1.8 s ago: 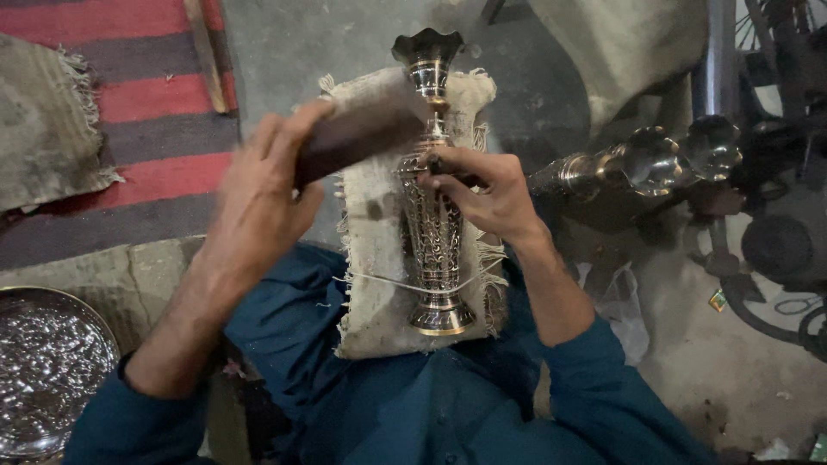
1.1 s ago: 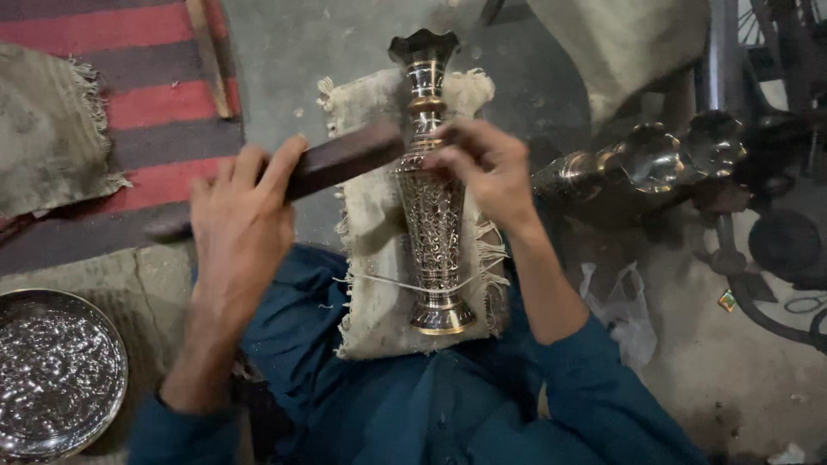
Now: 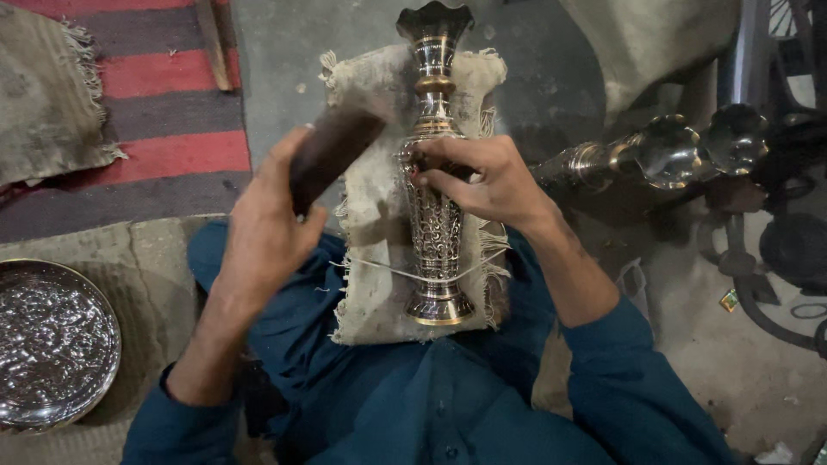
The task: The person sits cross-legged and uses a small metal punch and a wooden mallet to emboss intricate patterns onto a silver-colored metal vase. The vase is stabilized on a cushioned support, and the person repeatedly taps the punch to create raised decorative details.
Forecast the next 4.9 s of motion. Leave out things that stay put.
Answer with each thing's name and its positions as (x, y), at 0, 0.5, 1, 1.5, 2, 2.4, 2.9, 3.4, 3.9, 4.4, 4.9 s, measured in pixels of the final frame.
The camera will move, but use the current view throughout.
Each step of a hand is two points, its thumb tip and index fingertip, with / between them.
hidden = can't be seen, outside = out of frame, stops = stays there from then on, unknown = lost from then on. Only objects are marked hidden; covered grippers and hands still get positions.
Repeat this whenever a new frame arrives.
dark wooden mallet stick: (310, 174) (303, 172) (301, 161) (307, 162) (301, 186) (308, 193) (351, 145) (291, 101) (375, 122) (316, 104) (384, 118)
small metal punch: (426, 161) (424, 159) (427, 159) (427, 154) (412, 157) (483, 171) (462, 174) stops
left hand: (323, 205)/(299, 128) (295, 186)/(315, 129) (311, 184)/(285, 113) (296, 187)/(318, 121) (296, 212)/(300, 147) (355, 215)/(330, 167) (330, 178)/(365, 104) (331, 116)/(394, 77) (376, 125)/(428, 76) (357, 112)/(411, 83) (362, 124)/(419, 82)
right hand: (426, 179)/(415, 152) (428, 179)/(414, 151) (431, 173)/(416, 146) (430, 167)/(419, 135) (418, 172)/(406, 144) (475, 173)/(481, 156) (456, 186)/(465, 166) (456, 184)/(467, 161) (448, 187)/(454, 175) stops

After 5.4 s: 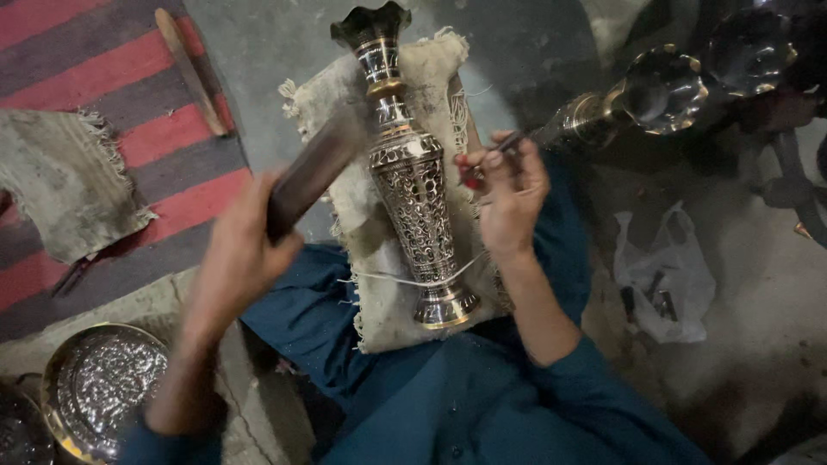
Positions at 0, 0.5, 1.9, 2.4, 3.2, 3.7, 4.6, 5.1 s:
dark wooden mallet stick: (292, 196) (312, 283) (319, 281) (282, 150) (294, 136) (265, 132) (274, 133) (292, 178)
small metal punch: (496, 149) (485, 149) (421, 151) (423, 149) (417, 149) (416, 149) (423, 144) (416, 138)
left hand: (288, 233)/(282, 177) (417, 298)/(422, 280) (329, 297)/(324, 254) (276, 176)/(289, 105) (257, 143)/(310, 83) (275, 144)/(311, 78) (271, 135)/(316, 78) (341, 201)/(319, 166)
right hand: (490, 153)/(492, 139) (480, 147)/(487, 128) (411, 159)/(417, 137) (417, 154)/(425, 129) (406, 160)/(415, 137) (407, 161)/(411, 134) (418, 155)/(418, 137) (410, 153)/(405, 123)

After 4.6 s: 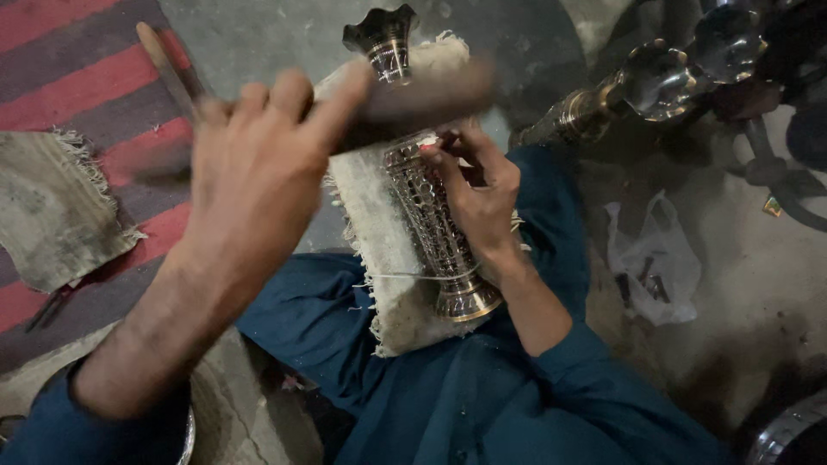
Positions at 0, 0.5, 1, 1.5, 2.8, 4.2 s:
dark wooden mallet stick: (317, 129) (317, 178) (287, 151) (287, 166) (296, 127) (295, 182)
small metal punch: (443, 139) (436, 134) (419, 144) hidden (419, 136) hidden
left hand: (310, 132)/(361, 73) (366, 199)/(343, 166) (306, 193)/(258, 107) (283, 162)/(310, 113) (287, 163)/(279, 79) (287, 178)/(304, 131)
right hand: (438, 151)/(438, 133) (430, 149)/(426, 119) (422, 156)/(416, 123) (417, 156)/(411, 140) (421, 152)/(416, 129) (416, 160)/(418, 152)

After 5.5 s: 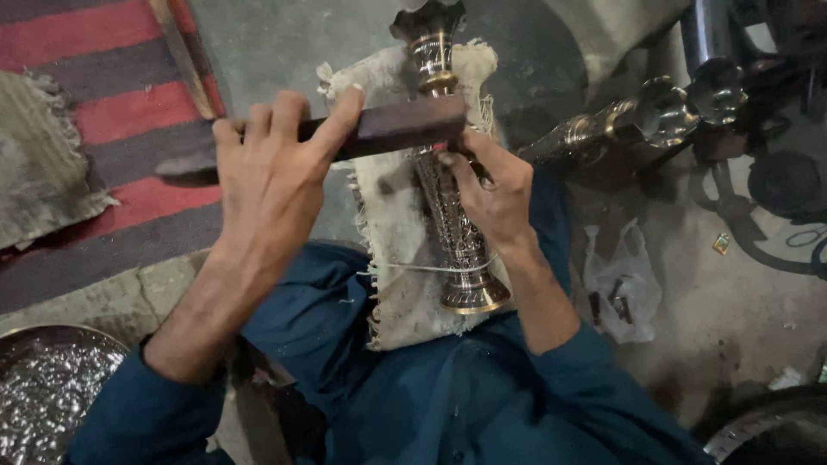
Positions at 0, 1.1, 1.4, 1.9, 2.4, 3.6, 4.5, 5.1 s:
dark wooden mallet stick: (317, 142) (350, 165) (331, 162) (344, 166) (320, 163) (311, 161) (382, 125) (401, 122)
small metal punch: (451, 146) (451, 154) hidden hidden hidden (481, 144) (472, 157) (478, 151)
left hand: (301, 131)/(350, 93) (356, 199)/(335, 131) (321, 166)/(355, 119) (332, 185)/(344, 124) (316, 153)/(348, 115) (299, 171)/(327, 130) (367, 126)/(409, 72) (373, 168)/(392, 77)
right hand: (445, 149)/(447, 125) (449, 164)/(455, 138) (450, 163)/(452, 146) (448, 164)/(450, 151) (449, 163)/(446, 152) (478, 144)/(479, 127) (462, 163)/(470, 148) (467, 158)/(477, 138)

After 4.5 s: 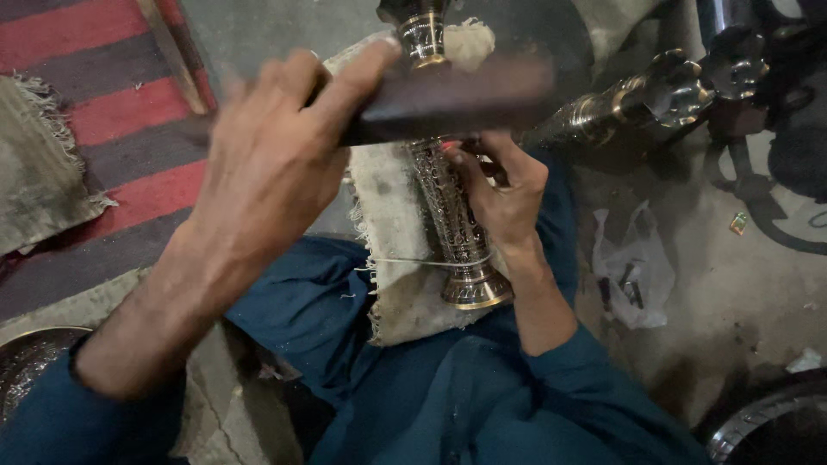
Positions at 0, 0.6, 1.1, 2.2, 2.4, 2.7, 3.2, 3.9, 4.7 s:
dark wooden mallet stick: (362, 114) (382, 109) (377, 115) (329, 117) (327, 117) (324, 125) (334, 174) (332, 162) (320, 165)
left hand: (347, 115)/(386, 55) (354, 160)/(365, 62) (340, 150)/(383, 67) (335, 103)/(377, 72) (337, 101)/(390, 70) (311, 123)/(361, 81) (353, 203)/(326, 156) (308, 165)/(338, 114) (312, 157)/(335, 119)
right hand: (455, 150)/(462, 134) (459, 145)/(468, 124) (460, 143)/(466, 124) (464, 148)/(465, 121) (466, 148)/(468, 122) (475, 138)/(477, 124) (455, 157)/(457, 132) (449, 160)/(451, 142) (449, 161)/(449, 147)

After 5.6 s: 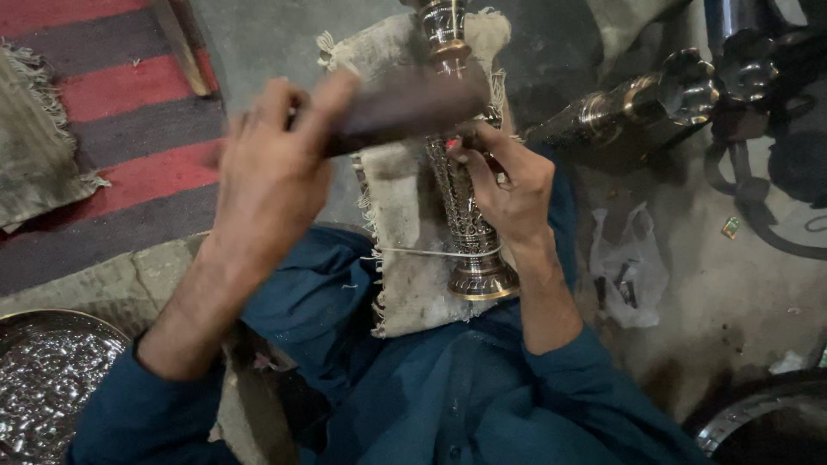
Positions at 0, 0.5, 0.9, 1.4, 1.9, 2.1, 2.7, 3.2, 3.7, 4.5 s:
dark wooden mallet stick: (346, 127) (367, 116) (344, 168) (385, 254) (543, 328) (543, 328) (543, 328) (543, 328) (543, 328) hidden
small metal punch: (465, 136) (523, 124) (567, 114) (526, 275) (515, 281) (517, 295) (529, 259) (540, 260) (547, 253) (528, 232)
engraved metal vase: (457, 150) (457, 150) (457, 150) (457, 150) (473, 169) (479, 182) (465, 161) (562, 48) (367, 167) (494, 129)
white string loop: (450, 253) (450, 253) (450, 253) (450, 253) (479, 255) (487, 264) (464, 260) (469, 259) (500, 246) (496, 222)
left hand: (316, 142)/(348, 86) (333, 111)/(359, 58) (314, 209)/(316, 135) (364, 254)/(350, 203) (471, 269)/(455, 256) (476, 283)/(461, 270) (525, 22)/(497, 7) (597, 101)/(672, 3) (445, 223)/(510, 198) (461, 237)/(503, 224)
right hand: (463, 147)/(464, 125) (469, 143)/(470, 122) (558, 116)/(557, 106) (514, 280)/(518, 251) (505, 272)/(503, 260) (515, 287)/(512, 273) (504, 250)/(509, 252) (519, 253)/(525, 269) (527, 240)/(522, 245) (508, 224)/(510, 229)

